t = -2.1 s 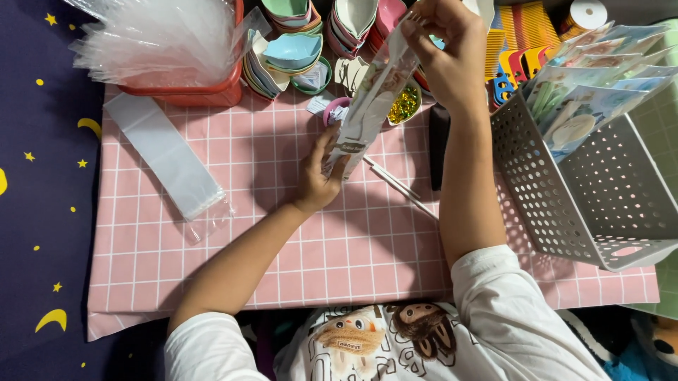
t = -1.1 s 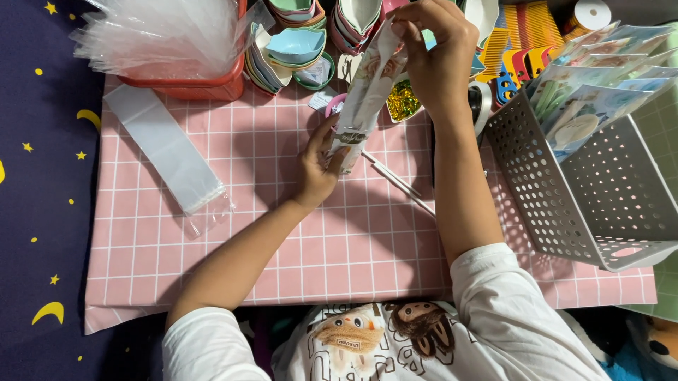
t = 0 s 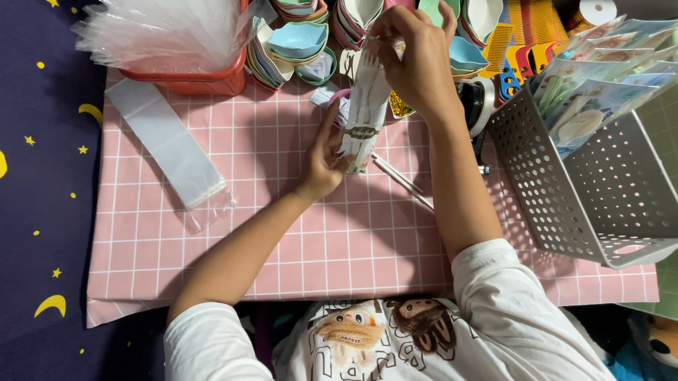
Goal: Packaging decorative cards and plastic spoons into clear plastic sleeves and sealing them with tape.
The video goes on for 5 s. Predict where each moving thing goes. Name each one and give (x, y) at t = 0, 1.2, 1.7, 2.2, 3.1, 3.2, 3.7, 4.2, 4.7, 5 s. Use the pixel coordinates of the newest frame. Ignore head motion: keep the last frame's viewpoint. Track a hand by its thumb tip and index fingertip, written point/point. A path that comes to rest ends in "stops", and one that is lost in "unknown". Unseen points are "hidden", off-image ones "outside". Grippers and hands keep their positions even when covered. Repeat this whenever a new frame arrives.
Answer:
clear sleeve with floral card and cutlery: (366, 104) (328, 116) (322, 106) (317, 105) (315, 109) (314, 109) (314, 113) (316, 101) (322, 98) (331, 99)
white plastic fork: (364, 95) (322, 118) hidden hidden hidden hidden hidden (308, 107) (314, 105) (322, 108)
left hand: (358, 155)/(333, 105) (329, 131)/(319, 125) (317, 123)/(297, 106) (303, 118)/(298, 101) (303, 112)/(296, 107) (303, 113)/(296, 110) (304, 118)/(296, 97) (308, 116)/(288, 88) (318, 122)/(296, 93) (323, 125)/(303, 99)
right hand: (381, 40)/(378, 38) (323, 74)/(358, 22) (310, 98)/(329, 61) (309, 98)/(320, 76) (311, 102)/(309, 71) (312, 103)/(309, 76) (310, 104)/(311, 83) (317, 79)/(321, 51) (325, 65)/(364, 4) (346, 53)/(361, 53)

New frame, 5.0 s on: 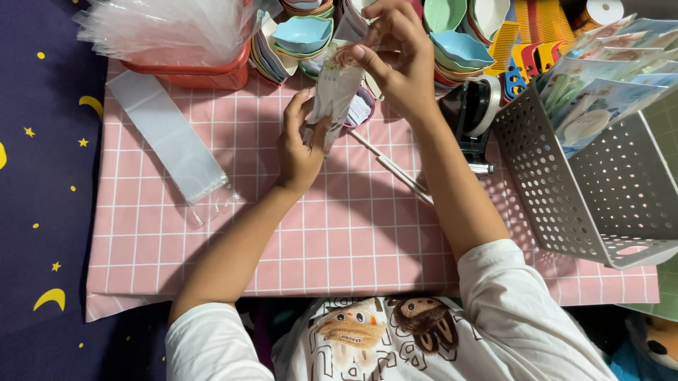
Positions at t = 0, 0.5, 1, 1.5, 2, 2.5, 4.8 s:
clear sleeve with floral card and cutlery: (335, 93) (350, 103) (353, 108) (358, 110) (326, 98) (320, 96) (345, 112)
white plastic fork: (326, 102) (340, 108) (353, 114) (356, 119) (325, 109) (320, 107) (343, 121)
left hand: (326, 120)/(306, 93) (333, 131)/(325, 107) (341, 125)/(336, 100) (340, 129)/(340, 108) (314, 114)/(312, 96) (309, 112)/(308, 96) (329, 124)/(330, 108)
right hand: (351, 45)/(366, 46) (353, 97)/(349, 77) (349, 78)/(360, 67) (414, 4)/(420, 36) (386, 160)/(387, 151) (383, 148)/(375, 134) unknown

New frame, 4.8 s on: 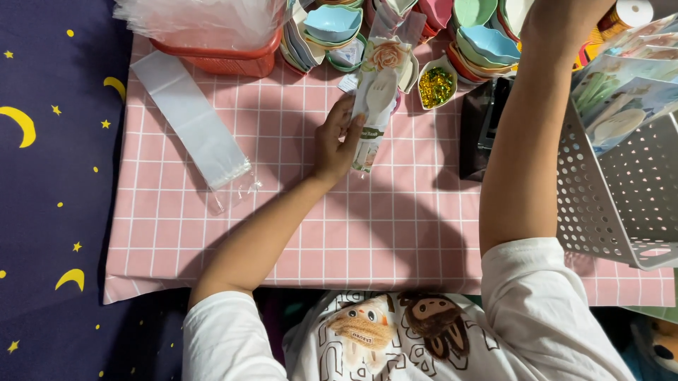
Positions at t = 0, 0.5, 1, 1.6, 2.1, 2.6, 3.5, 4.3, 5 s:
clear sleeve with floral card and cutlery: (376, 104) (380, 105) (382, 105) (388, 107) (390, 105) (392, 106) (397, 102) (398, 102) (401, 94)
white plastic fork: (373, 113) (377, 114) (380, 115) (387, 116) (390, 112) (392, 115) (396, 109) (398, 108) (402, 101)
white chopstick: hidden hidden (392, 50) (384, 76) (388, 76) (390, 77) (394, 77) (400, 77) (400, 76)
white chopstick: hidden hidden (396, 52) (390, 77) (395, 76) (395, 77) (403, 78) stops
left hand: (358, 115)/(360, 99) (361, 122)/(361, 106) (364, 123)/(362, 106) (369, 132)/(367, 103) (375, 134)/(368, 100) (374, 132)/(370, 101) (374, 147)/(375, 98) (374, 140)/(377, 108) (370, 128)/(372, 118)

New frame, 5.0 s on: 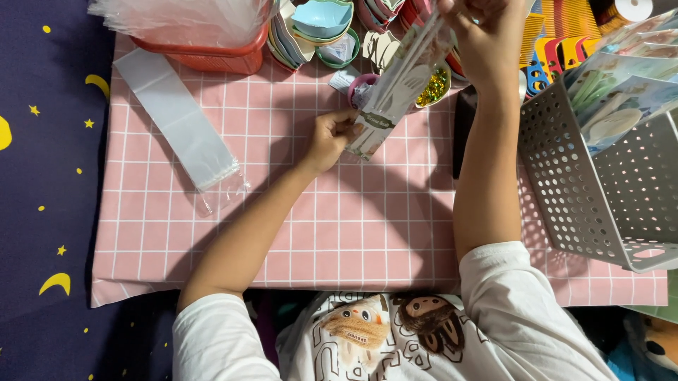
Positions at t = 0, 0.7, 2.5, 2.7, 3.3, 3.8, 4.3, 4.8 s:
clear sleeve with floral card and cutlery: (394, 92) (388, 85) (373, 74) (373, 74) (376, 86) (363, 71) (357, 73) (357, 72)
white plastic fork: (395, 99) (388, 93) (373, 83) (374, 82) (376, 94) (364, 80) (358, 82) (358, 82)
white chopstick: (393, 74) (385, 66) (359, 76) (359, 78) (363, 91) (349, 78) stops
white chopstick: (399, 76) (391, 68) (365, 77) (365, 79) (368, 91) (355, 78) stops
left hand: (364, 126)/(365, 116) (358, 121)/(361, 112) (353, 114)/(356, 92) (354, 114)/(355, 95) (360, 124)/(359, 107) (350, 112)/(351, 99) (347, 111)/(345, 96) (344, 110)/(343, 95)
right hand: (434, 3)/(443, 3) (414, 11)/(431, 5) (425, 17)/(439, 20) (390, 53)/(385, 14) (379, 56)/(374, 33) (387, 31)/outside (369, 55)/(359, 32) (366, 40)/(359, 32)

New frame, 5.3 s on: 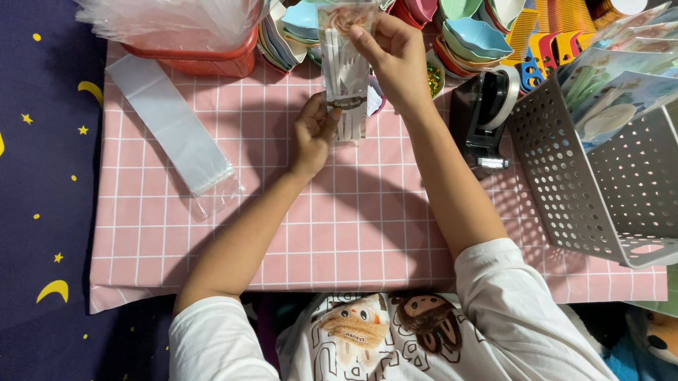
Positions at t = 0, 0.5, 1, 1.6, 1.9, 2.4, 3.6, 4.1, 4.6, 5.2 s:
clear sleeve with floral card and cutlery: (346, 72) (368, 79) (383, 90) (382, 163) (385, 179) (382, 181) (381, 168) (385, 174) (379, 175) (389, 190)
white plastic fork: (349, 81) (365, 90) (384, 101) (385, 174) (388, 190) (382, 194) (383, 173) hidden hidden hidden
white chopstick: (334, 77) (351, 87) (366, 99) (368, 173) (371, 190) (369, 191) (369, 174) hidden hidden hidden
white chopstick: (339, 77) (357, 88) (372, 100) (374, 173) (377, 190) (374, 191) (373, 174) hidden hidden hidden
left hand: (339, 111)/(338, 104) (348, 118)/(350, 108) (335, 118)/(348, 93) (353, 99)/(380, 91) (365, 115)/(383, 109) (372, 115)/(386, 113) (367, 108)/(373, 104) (398, 149)/(397, 114) (370, 126)/(368, 104) (385, 142)/(394, 130)
right hand: (350, 31)/(346, 30) outside/(386, 28) (422, 4)/(394, 24) (423, 90)/(391, 94) (416, 106)/(405, 93) (410, 122)/(398, 119) (396, 114)/(396, 118) (401, 134)/(398, 125) (377, 150)/(375, 141) (410, 178)/(406, 172)

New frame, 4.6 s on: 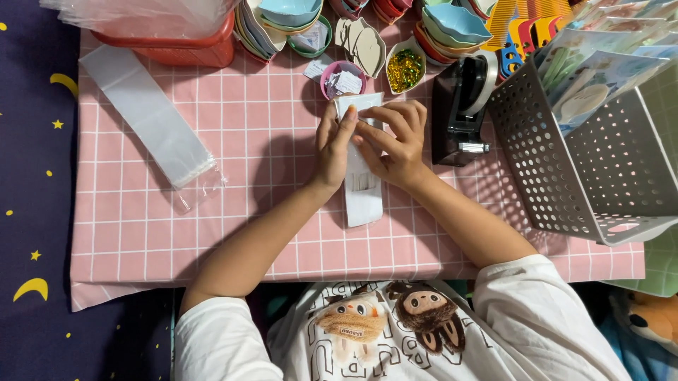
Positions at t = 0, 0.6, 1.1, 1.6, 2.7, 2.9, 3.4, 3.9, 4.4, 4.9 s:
clear sleeve with floral card and cutlery: (361, 161) (373, 176) (366, 169) (365, 165) (368, 168) (368, 168) (368, 170) (367, 169) (373, 171) (374, 170)
left hand: (351, 112)/(349, 91) (366, 127)/(376, 116) (352, 121)/(356, 111) (349, 119)/(351, 107) (355, 119)/(353, 99) (355, 120)/(348, 104) (356, 121)/(355, 100) (357, 121)/(363, 117) (363, 129)/(368, 110) (360, 127)/(370, 107)
right hand: (356, 134)/(354, 126) (390, 161)/(387, 156) (501, 137)/(501, 124) (478, 133)/(489, 112) (469, 71)/(457, 73) (475, 66)/(450, 76) (463, 81)/(457, 80) (415, 117)/(412, 115) (381, 139)/(392, 116) (376, 137)/(392, 118)

